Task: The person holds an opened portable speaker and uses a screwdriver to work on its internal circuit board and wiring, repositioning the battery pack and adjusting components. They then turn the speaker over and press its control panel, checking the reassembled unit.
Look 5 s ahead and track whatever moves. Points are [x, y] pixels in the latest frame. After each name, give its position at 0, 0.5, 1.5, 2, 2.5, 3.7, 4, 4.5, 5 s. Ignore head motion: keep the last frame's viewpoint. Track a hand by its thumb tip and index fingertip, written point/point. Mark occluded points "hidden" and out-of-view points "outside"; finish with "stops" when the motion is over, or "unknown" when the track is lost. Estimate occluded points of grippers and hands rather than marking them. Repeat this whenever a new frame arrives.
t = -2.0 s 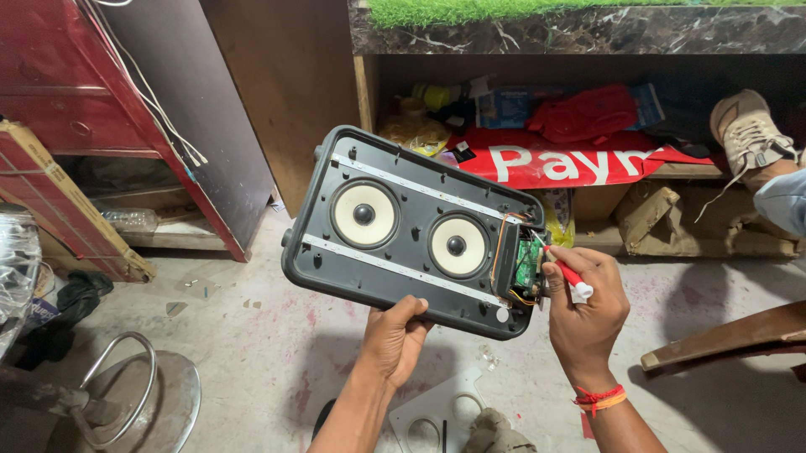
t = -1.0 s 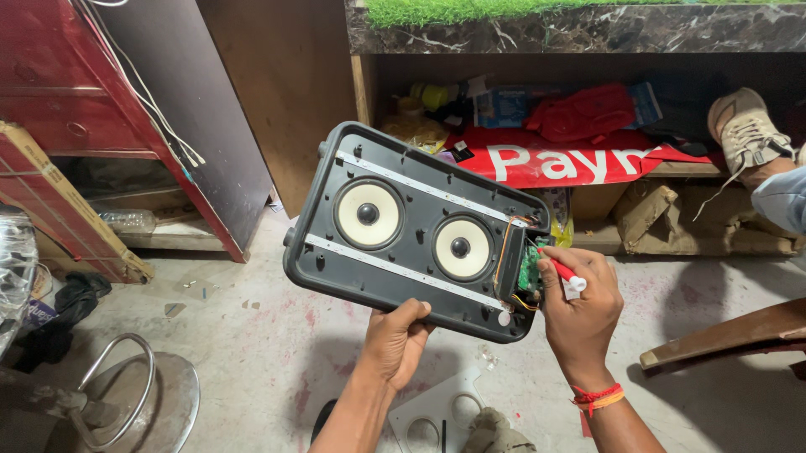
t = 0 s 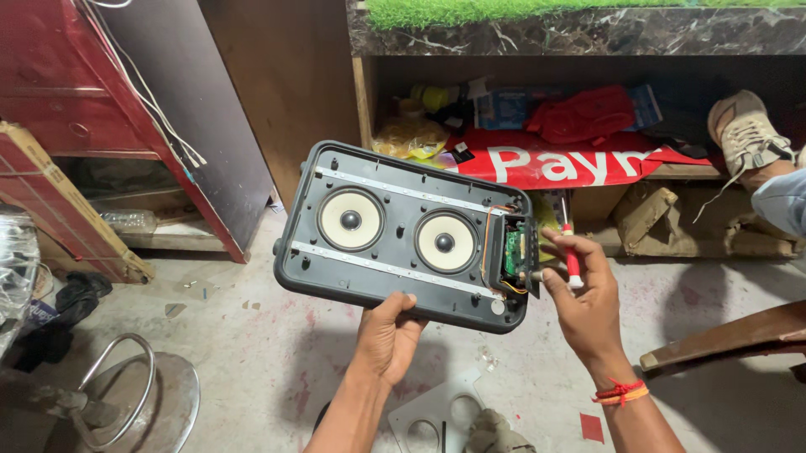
black portable speaker: [403, 234] [403, 232] [405, 229] [415, 234] [418, 235] [421, 238] [420, 237] [410, 238] [406, 234]
red and white screwdriver: [570, 249] [557, 255] [533, 268] [569, 263] [550, 271] [558, 277] [558, 277] [546, 277] [516, 286]
left hand: [411, 296]/[400, 290] [412, 296]/[404, 291] [421, 301]/[411, 296] [427, 309]/[417, 300] [426, 310]/[415, 305] [421, 306]/[412, 298] [414, 302]/[407, 290] [381, 283]/[389, 280] [387, 276]/[396, 257]
right hand: [545, 274]/[557, 244] [526, 285]/[542, 246] [518, 290]/[518, 258] [524, 276]/[559, 246] [525, 277]/[521, 266] [526, 276]/[524, 262] [558, 257]/[537, 255] [532, 278]/[509, 263] [494, 291]/[487, 272]

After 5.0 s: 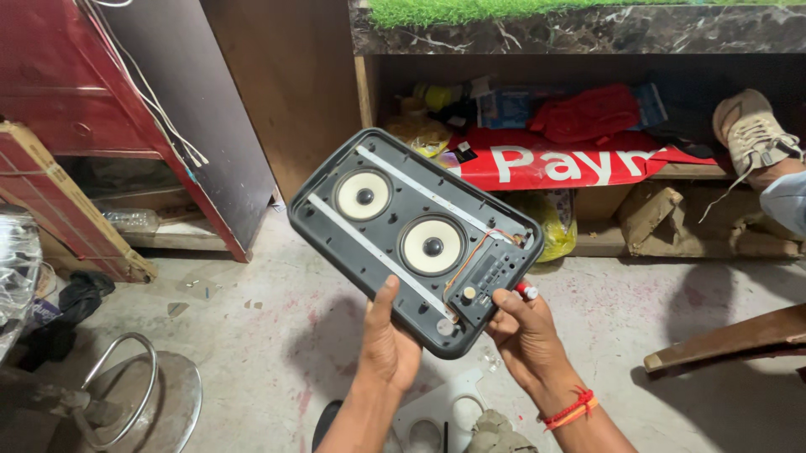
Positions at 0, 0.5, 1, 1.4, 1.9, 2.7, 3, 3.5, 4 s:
black portable speaker: [412, 237] [428, 239] [427, 229] [425, 217] [419, 201] [437, 198] [439, 197] [442, 192] [450, 198]
red and white screwdriver: [524, 289] [531, 298] [535, 293] [534, 298] [552, 273] [551, 271] [553, 271] [554, 270] [563, 270]
left hand: [393, 280]/[401, 260] [445, 305]/[415, 286] [470, 305]/[427, 291] [472, 304]/[423, 282] [439, 291]/[398, 260] [439, 300]/[402, 258] [442, 304]/[404, 260] [440, 301]/[405, 260] [435, 309]/[400, 243]
right hand: [502, 295]/[494, 276] [503, 298]/[501, 277] [510, 299]/[504, 270] [511, 301]/[497, 273] [583, 272]/[539, 257] [516, 293]/[530, 243] [512, 291]/[532, 240] [510, 289]/[534, 243] [519, 287]/[542, 243]

